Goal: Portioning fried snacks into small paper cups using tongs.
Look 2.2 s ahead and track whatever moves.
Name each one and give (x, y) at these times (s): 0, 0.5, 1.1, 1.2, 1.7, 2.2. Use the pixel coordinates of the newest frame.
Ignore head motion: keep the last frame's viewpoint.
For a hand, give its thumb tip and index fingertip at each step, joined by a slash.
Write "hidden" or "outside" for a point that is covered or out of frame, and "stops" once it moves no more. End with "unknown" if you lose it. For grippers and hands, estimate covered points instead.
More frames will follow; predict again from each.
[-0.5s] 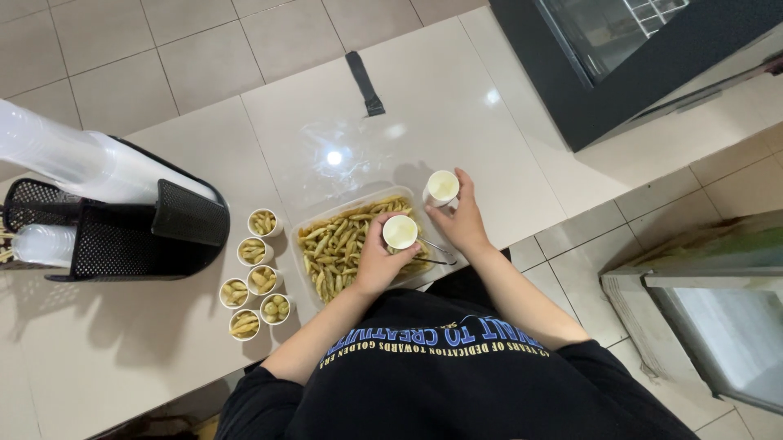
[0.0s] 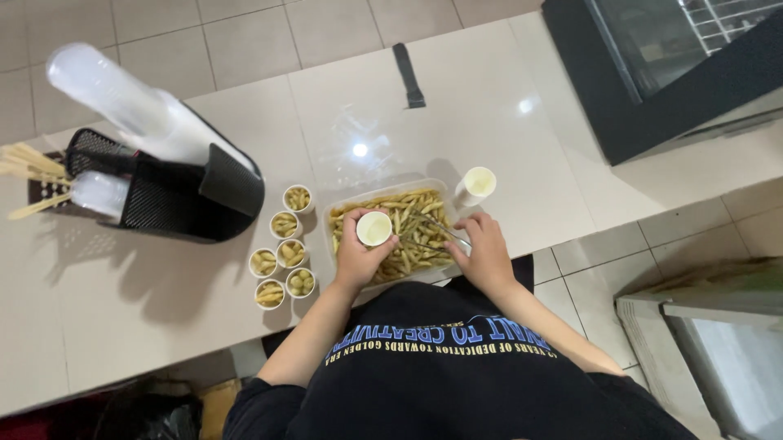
small white paper cup: (374, 230) (343, 237) (342, 242) stops
metal tongs: (438, 235) (426, 238) (405, 258) (397, 256) (395, 252) (415, 228)
left hand: (395, 239)/(373, 216) (365, 244)/(344, 219) (364, 245)/(338, 226) stops
right hand: (447, 246)/(458, 225) (443, 255)/(441, 227) (422, 256)/(407, 254) (419, 256)/(400, 251) (418, 262)/(398, 247) (434, 239)/(426, 227)

